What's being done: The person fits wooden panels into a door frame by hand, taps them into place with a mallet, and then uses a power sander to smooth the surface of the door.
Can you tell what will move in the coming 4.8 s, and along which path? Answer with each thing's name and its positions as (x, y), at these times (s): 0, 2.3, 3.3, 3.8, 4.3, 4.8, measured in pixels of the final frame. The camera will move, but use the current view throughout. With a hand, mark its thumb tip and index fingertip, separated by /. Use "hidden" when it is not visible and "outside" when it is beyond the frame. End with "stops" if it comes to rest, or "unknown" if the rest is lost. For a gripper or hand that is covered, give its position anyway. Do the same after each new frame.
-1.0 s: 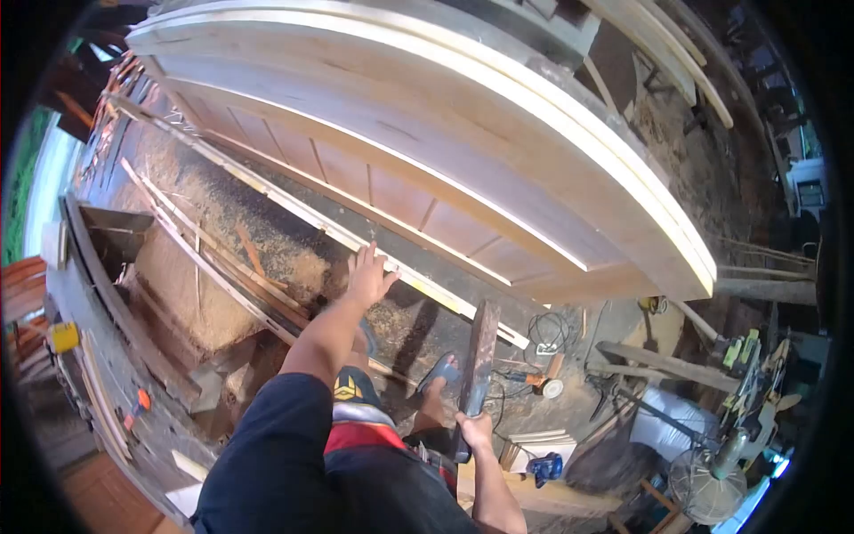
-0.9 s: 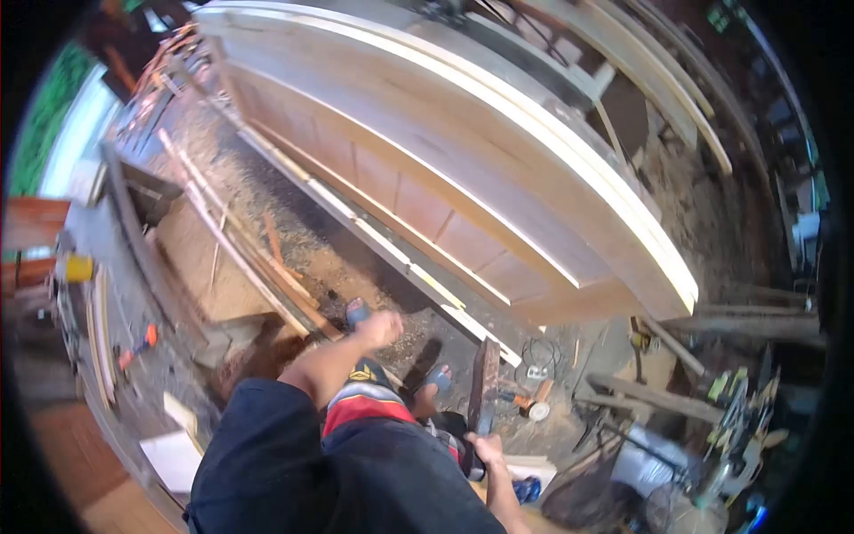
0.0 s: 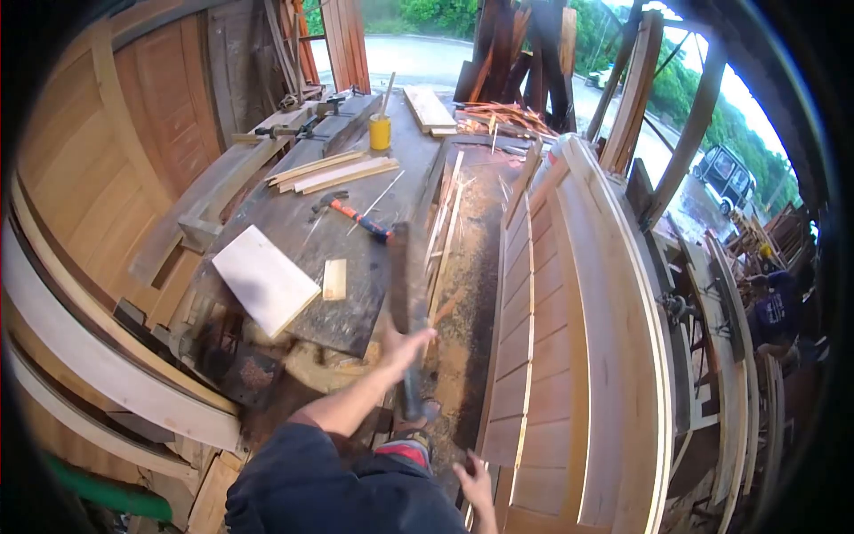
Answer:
narrow wooden slat: hidden (464, 479) (482, 476) (476, 472) (476, 467) (485, 466)
left hand: (431, 333)/(392, 315) (520, 498)/(525, 499) (535, 460)/(532, 457) (534, 460)/(531, 457) (534, 460)/(532, 457) (522, 470)/(526, 460)
right hand: (453, 470)/(468, 455) (472, 509)/(461, 504) (517, 478)/(513, 474) (514, 473)/(509, 471) (509, 470)/(500, 470) (511, 472)/(508, 468)

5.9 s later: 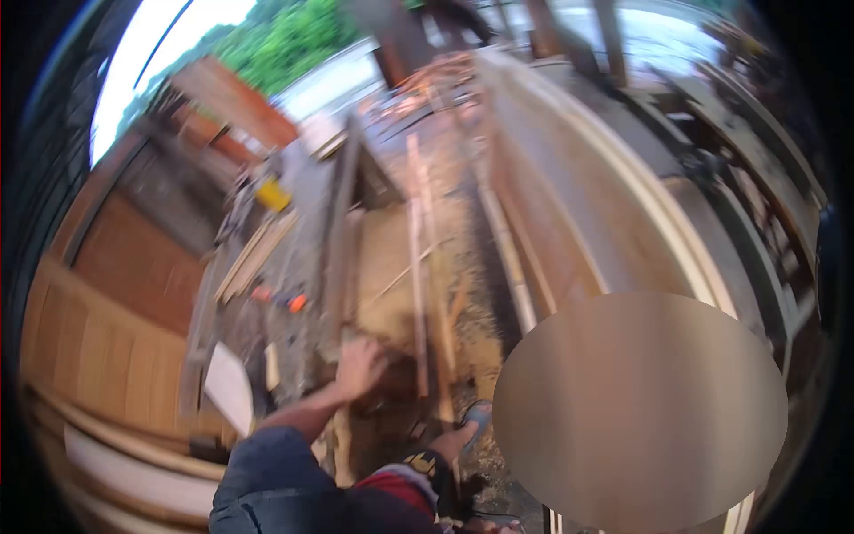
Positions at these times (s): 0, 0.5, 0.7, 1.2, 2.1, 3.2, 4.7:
wide pale wooden panel: (228, 387) (210, 372) (219, 375) (196, 366) outside (567, 523) (557, 500)
left hand: (385, 367)/(381, 355) (240, 361)/(231, 376) (241, 388)/(234, 412) (181, 381)/(189, 382) (535, 520)/(535, 513) (562, 486)/(564, 471) (562, 493)/(569, 473)
right hand: (511, 513)/(504, 515) (510, 468)/(508, 473) (515, 437)/(514, 442) (449, 380)/(458, 378) outside outside (567, 522)/(572, 515)

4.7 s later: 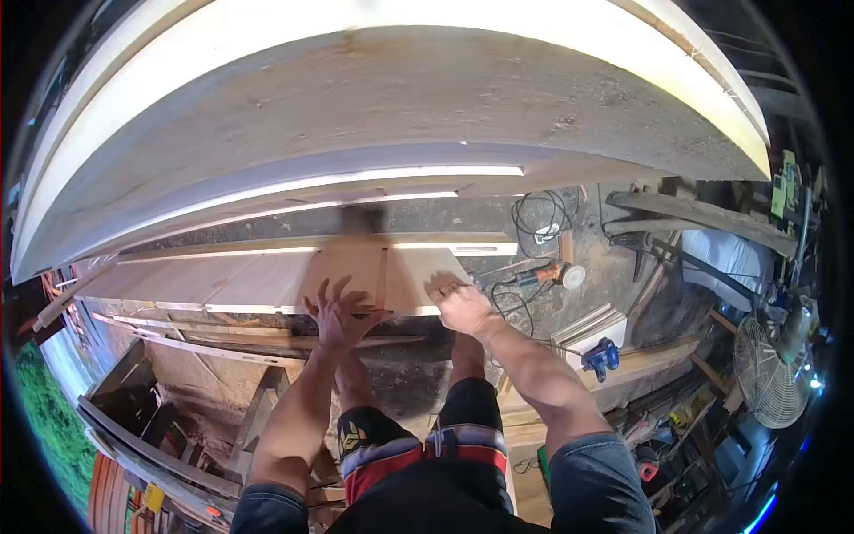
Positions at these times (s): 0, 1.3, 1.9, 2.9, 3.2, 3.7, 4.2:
dark wooden club mallet: hidden outside (201, 521) (483, 336) (469, 342) (456, 342) (575, 346)
left hand: (386, 320)/(362, 298) outside outside (401, 316)/(380, 299) (397, 311)/(382, 298) (398, 306)/(380, 288) (395, 326)/(377, 297)
right hand: (445, 308)/(438, 293) (384, 403)/(383, 376) outside/(271, 533) (462, 412)/(482, 389) (467, 402)/(485, 375) (467, 397)/(484, 372) (538, 377)/(538, 375)

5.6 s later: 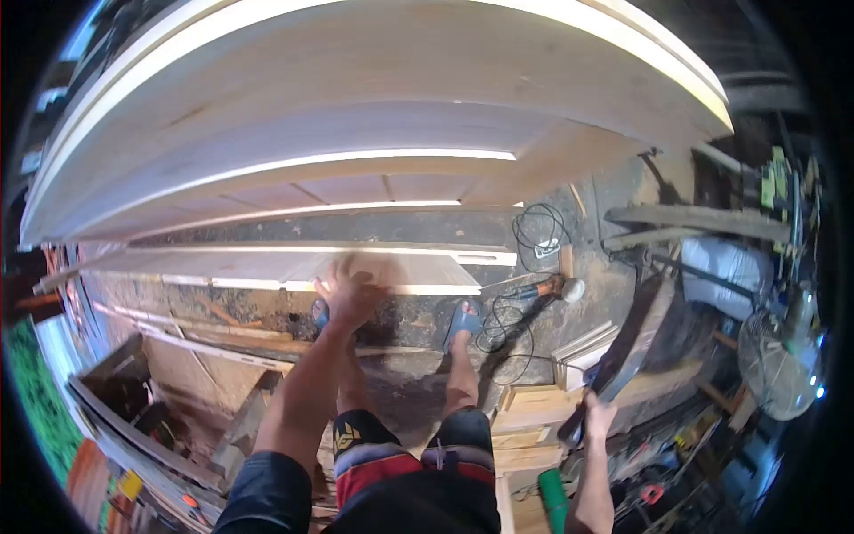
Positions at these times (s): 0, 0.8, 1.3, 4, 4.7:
dark wooden club mallet: (630, 347) (432, 355) (429, 314) outside outside
narrow wooden slat: hidden hidden hidden (181, 507) (146, 481)
left hand: (392, 294)/(369, 277) (384, 293)/(370, 278) (387, 297)/(370, 281) (154, 480)/(154, 480) (144, 484)/(141, 489)
right hand: (586, 392)/(585, 398) (470, 398)/(493, 362) (459, 389)/(479, 354) (236, 405)/(235, 348) (245, 440)/(259, 403)

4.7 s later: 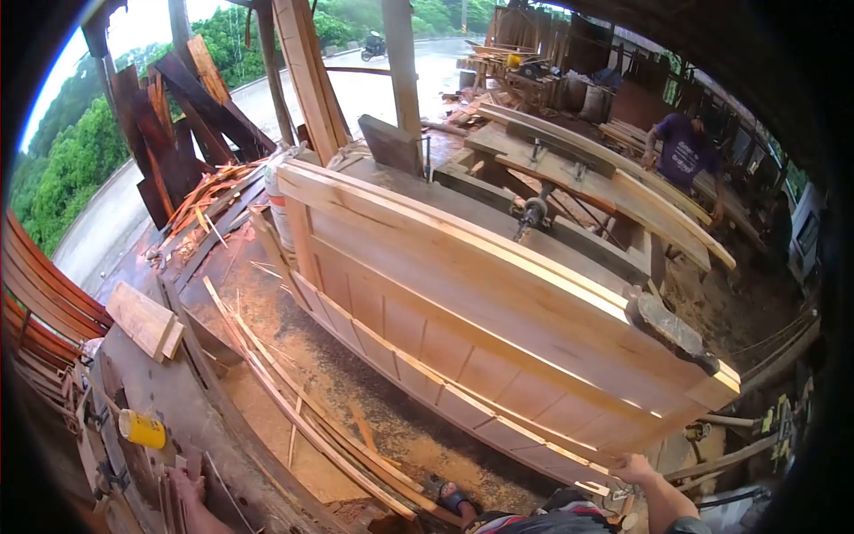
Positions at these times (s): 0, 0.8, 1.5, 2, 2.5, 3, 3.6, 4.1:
narrow wooden slat: (194, 467) (554, 500) (653, 500) (638, 490) (642, 479) (635, 478) stops
left hand: (190, 467)/(170, 460) (604, 521)/(599, 512) (635, 472)/(629, 462) (623, 475)/(617, 468) (623, 473)/(615, 466) (654, 464)/(645, 462) (664, 471)/(663, 468) (661, 470)/(658, 470)
right hand: (608, 474)/(616, 462) (607, 524)/(600, 517) (667, 511)/(656, 507) (642, 492)/(636, 487) (642, 476)/(636, 475) (621, 483)/(617, 486) (608, 487)/(605, 490) (601, 482)/(598, 485)

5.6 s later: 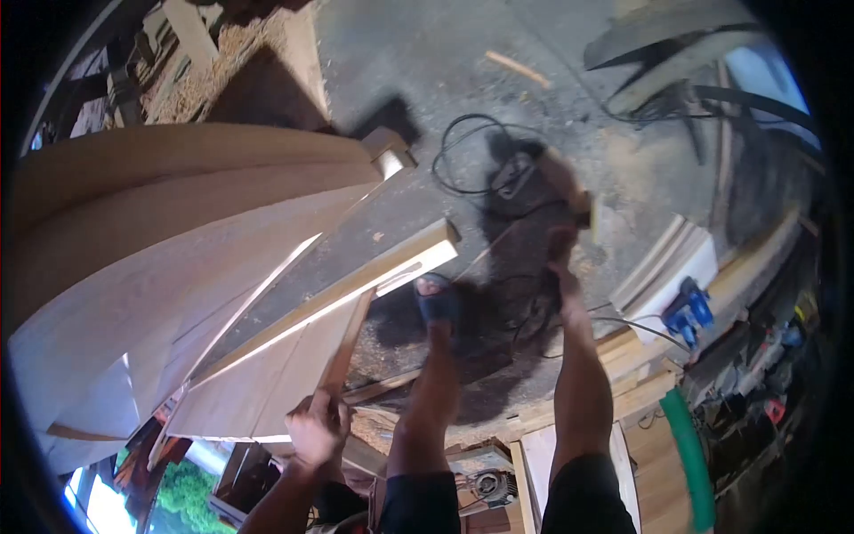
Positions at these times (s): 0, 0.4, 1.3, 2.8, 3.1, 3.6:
orange and black power sander: (566, 234) outside outside (142, 486) (145, 465) (150, 444)
left hand: (340, 402)/(335, 393) outside outside (147, 502)/(147, 495) (148, 482)/(147, 473) (156, 466)/(156, 457)
right hand: (548, 267)/(547, 266) outside unknown

